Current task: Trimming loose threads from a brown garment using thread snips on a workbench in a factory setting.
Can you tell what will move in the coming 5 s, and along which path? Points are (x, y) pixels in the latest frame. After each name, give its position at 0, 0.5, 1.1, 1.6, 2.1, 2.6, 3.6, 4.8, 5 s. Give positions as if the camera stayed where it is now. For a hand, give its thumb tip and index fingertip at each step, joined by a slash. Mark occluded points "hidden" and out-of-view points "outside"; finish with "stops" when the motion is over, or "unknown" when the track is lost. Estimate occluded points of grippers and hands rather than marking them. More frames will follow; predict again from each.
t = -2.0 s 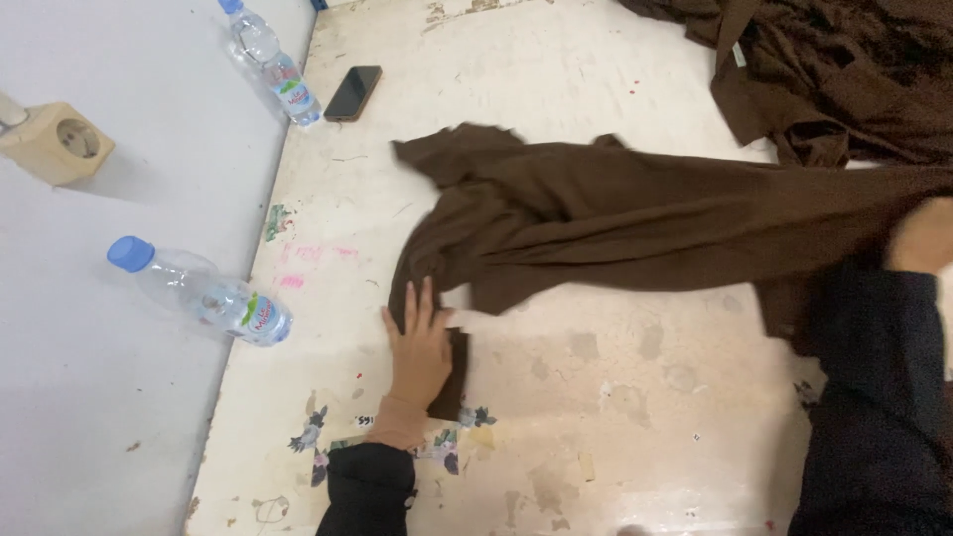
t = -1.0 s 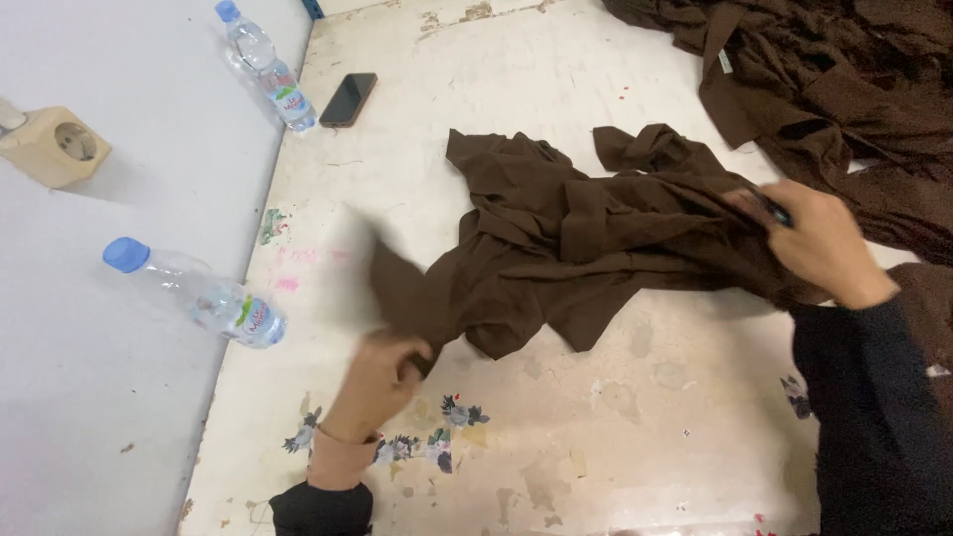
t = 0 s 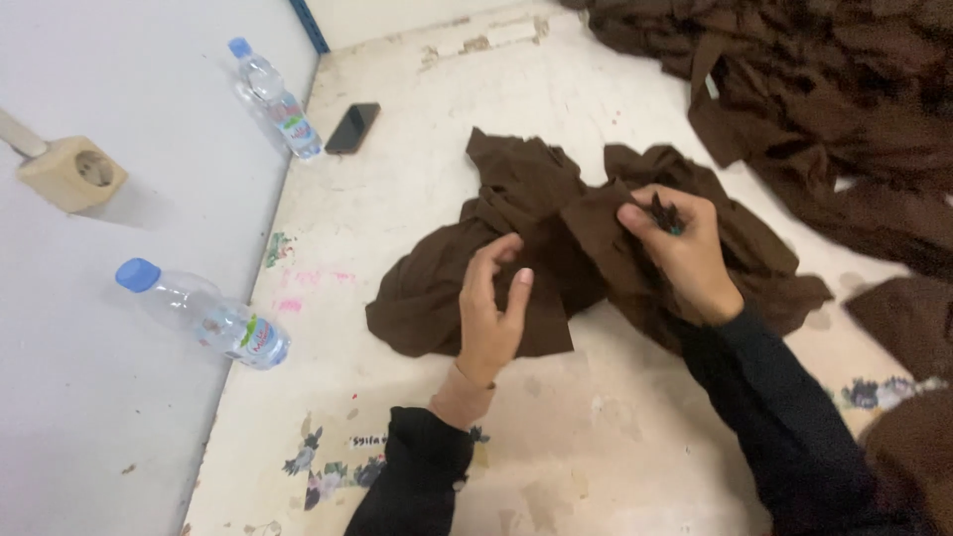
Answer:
brown garment: (581, 250) (574, 230) (576, 236) (569, 234) (559, 229) (542, 233) (552, 225) (571, 226) (567, 227)
thread snips with teal handle: (667, 219) (677, 244) (685, 262) (684, 250) (728, 217) (697, 249) (715, 220) (626, 281) (661, 271)
left hand: (529, 274)/(517, 241) (552, 258)/(559, 232) (595, 282)/(554, 303) (553, 267)/(554, 302) (541, 292)/(536, 269) (595, 295)/(581, 303) (562, 305)/(549, 269) (568, 289)/(517, 319) (567, 288)/(518, 320)
right hand: (618, 205)/(624, 207) (610, 241)/(604, 195) (626, 252)/(624, 269) (632, 240)/(622, 246) (671, 199)/(669, 203) (643, 247)/(637, 247) (669, 218)/(656, 182) (600, 285)/(608, 265) (618, 271)/(618, 256)

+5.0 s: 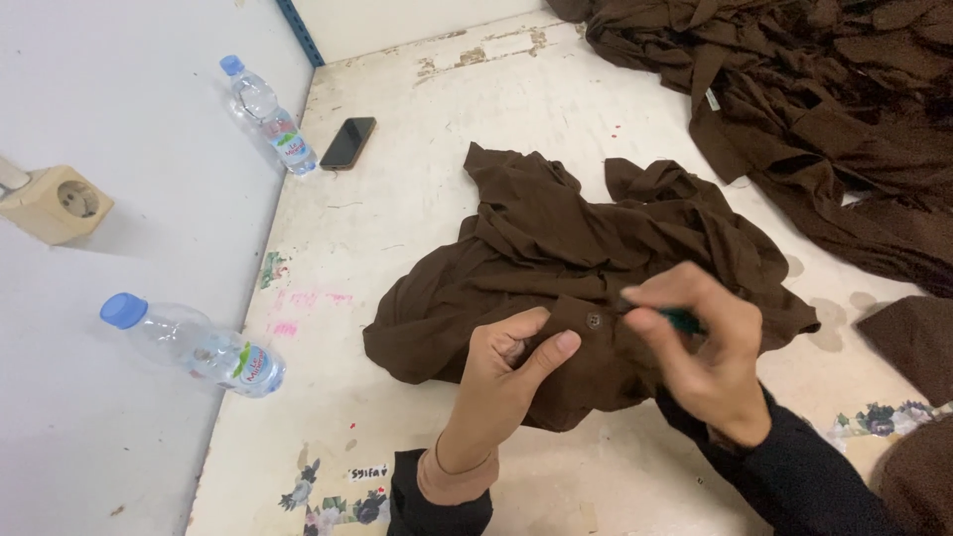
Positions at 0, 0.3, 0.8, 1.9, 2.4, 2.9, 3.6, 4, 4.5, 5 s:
brown garment: (573, 268) (567, 265) (546, 266) (566, 269) stops
thread snips with teal handle: (673, 317) (777, 244) (646, 319) (679, 373) (687, 334) (638, 323) (616, 388) (681, 334) (725, 258) (713, 306)
left hand: (574, 333)/(523, 365) (593, 381)/(544, 377) (585, 330)/(567, 349) (592, 336)/(603, 334) (590, 334)/(602, 339) (575, 330)/(587, 343) (567, 318)/(578, 333) (560, 319)/(565, 333) (533, 322)/(535, 339) (593, 355)/(589, 337)
right hand: (628, 315)/(627, 298) (701, 228)/(703, 242) (611, 311)/(582, 259) (609, 317)/(617, 299) (632, 310)/(633, 331) (612, 329)/(623, 301) (578, 352)/(580, 336) (633, 333)/(637, 353) (671, 235)/(662, 249) (644, 292)/(648, 297)

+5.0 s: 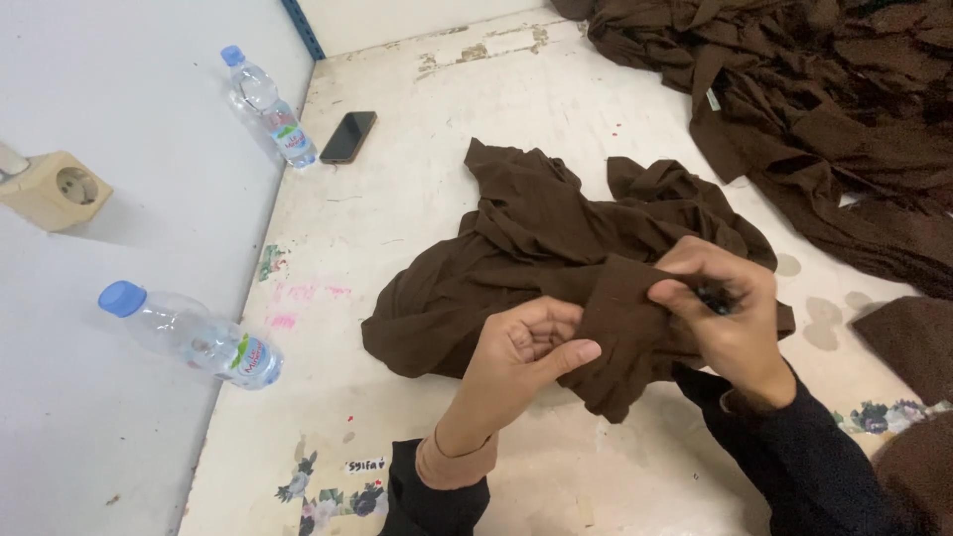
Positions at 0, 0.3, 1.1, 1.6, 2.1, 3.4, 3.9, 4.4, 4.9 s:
thread snips with teal handle: (715, 298) (731, 301) (713, 250) (757, 263) (680, 270) (720, 328) (685, 325) (646, 280) (716, 220)
left hand: (595, 346)/(591, 328) (584, 330)/(584, 334) (610, 351)/(615, 306) (556, 284)/(565, 286) (549, 289)/(567, 298) (607, 330)/(572, 355) (615, 321)/(618, 318) (606, 321)/(620, 329) (524, 266)/(531, 293)
right hand: (646, 283)/(650, 289) (656, 285)/(662, 276) (654, 252)/(645, 201) (691, 270)/(673, 272) (627, 268)/(616, 229) (642, 316)/(642, 280) (622, 291)/(619, 313) (598, 269)/(582, 278) (681, 197)/(666, 212)

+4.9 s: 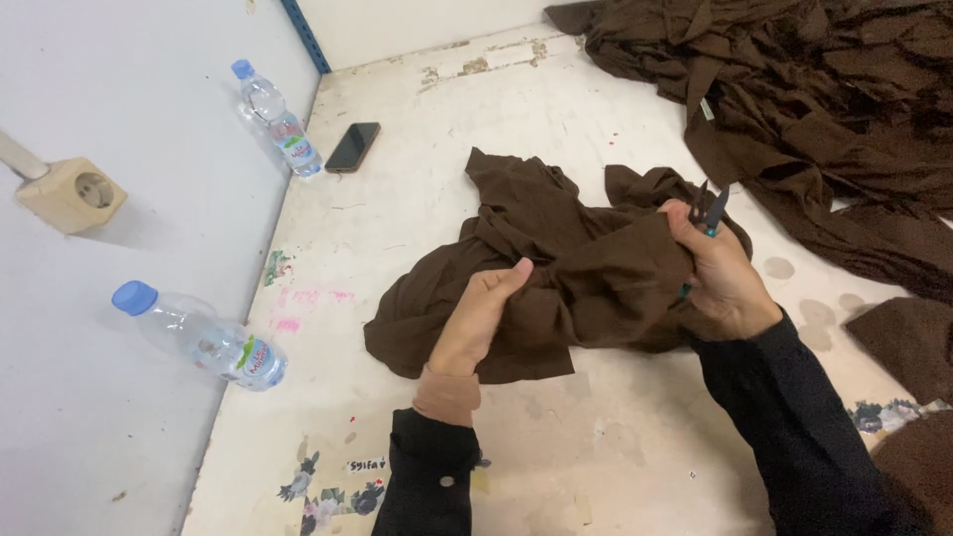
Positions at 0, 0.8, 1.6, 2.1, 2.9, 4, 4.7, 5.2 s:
brown garment: (566, 268) (566, 248) (573, 261) (575, 266) (575, 259) (582, 263) (576, 269) (575, 261)
thread snips with teal handle: (706, 223) (615, 337) (657, 311) (666, 296) (638, 325) (736, 263) (701, 285) (717, 289)
left hand: (522, 268)/(529, 295) (551, 270)/(550, 266) (528, 291)/(541, 270) (522, 294)/(519, 305) (604, 308)/(592, 295) (594, 320)/(586, 334) (529, 269)/(537, 256) (596, 302)/(581, 321)
right hand: (672, 201)/(658, 216) (583, 302)/(563, 281) (607, 313)/(592, 310) (644, 294)/(620, 292) (610, 282)/(596, 281) (685, 235)/(676, 275) (643, 300)/(667, 317) (660, 310)/(660, 179)

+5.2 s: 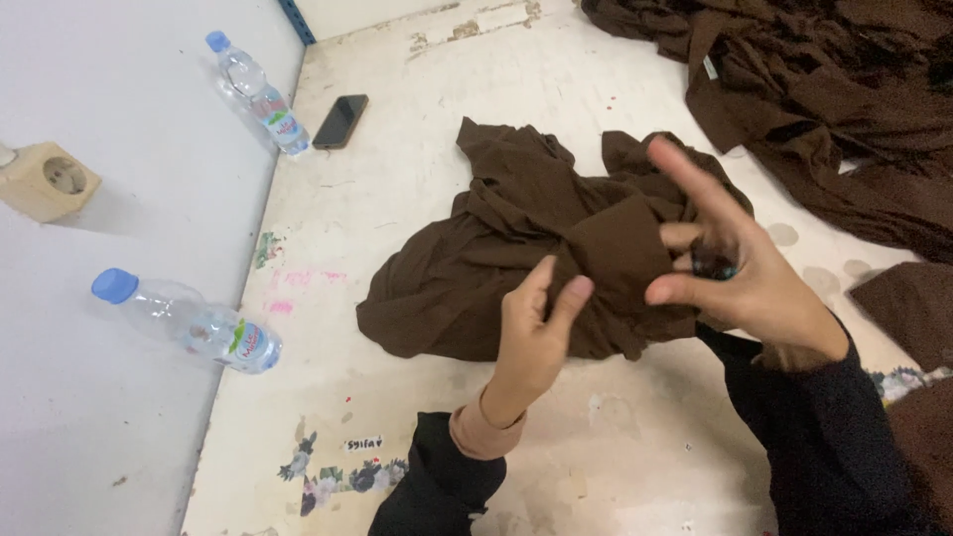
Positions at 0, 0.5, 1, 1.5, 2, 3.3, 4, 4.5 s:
brown garment: (563, 238) (563, 247) (565, 243) (579, 247) (575, 257) (580, 275) (570, 269) (561, 259)
thread snips with teal handle: (712, 264) (719, 260) (793, 207) (554, 303) (591, 356) (597, 390) (656, 335) (660, 348)
left hand: (586, 281)/(572, 301) (557, 275)/(584, 248) (525, 272)/(492, 239) (555, 330)/(526, 298) (535, 353)/(530, 351) (573, 410)/(576, 393) (576, 390)/(574, 396) (554, 357)/(555, 373)
right hand: (651, 288)/(651, 147) (646, 254)/(633, 201) (741, 182)/(753, 135) (544, 310)/(540, 291) (556, 363)/(555, 338) (593, 396)/(597, 379) (605, 328)/(627, 364) (598, 352)/(585, 314)

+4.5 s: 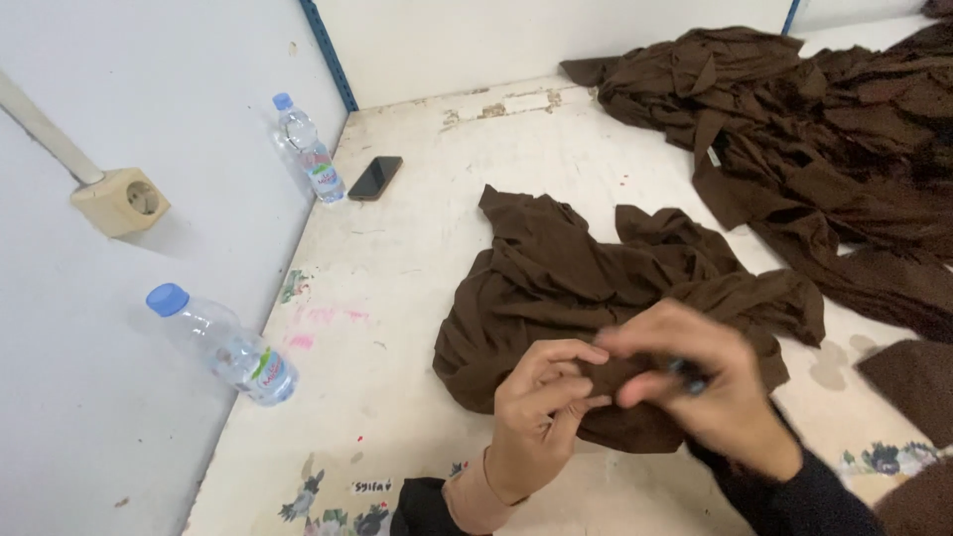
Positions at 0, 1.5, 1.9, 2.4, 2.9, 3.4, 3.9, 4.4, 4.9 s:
brown garment: (596, 290) (597, 293) (603, 284) (612, 279) (612, 291) (608, 292) (615, 286) stops
thread snips with teal handle: (686, 374) (669, 301) (660, 367) (656, 366) (688, 319) (699, 308) (666, 366) (684, 347) (614, 364)
left hand: (587, 379)/(587, 395) (538, 332)/(501, 385) (576, 359)/(561, 311) (594, 381)/(598, 317) (565, 346)/(568, 344) (581, 372)/(588, 364) (602, 366)/(590, 347) (579, 366)/(587, 371) (576, 361)/(571, 368)
right hand: (627, 377)/(617, 340) (637, 296)/(627, 274) (603, 345)/(601, 325) (620, 348)/(602, 298) (647, 278)/(678, 303) (643, 289)/(640, 274) (604, 351)/(602, 354) (657, 355)/(633, 346) (613, 374)/(612, 345)

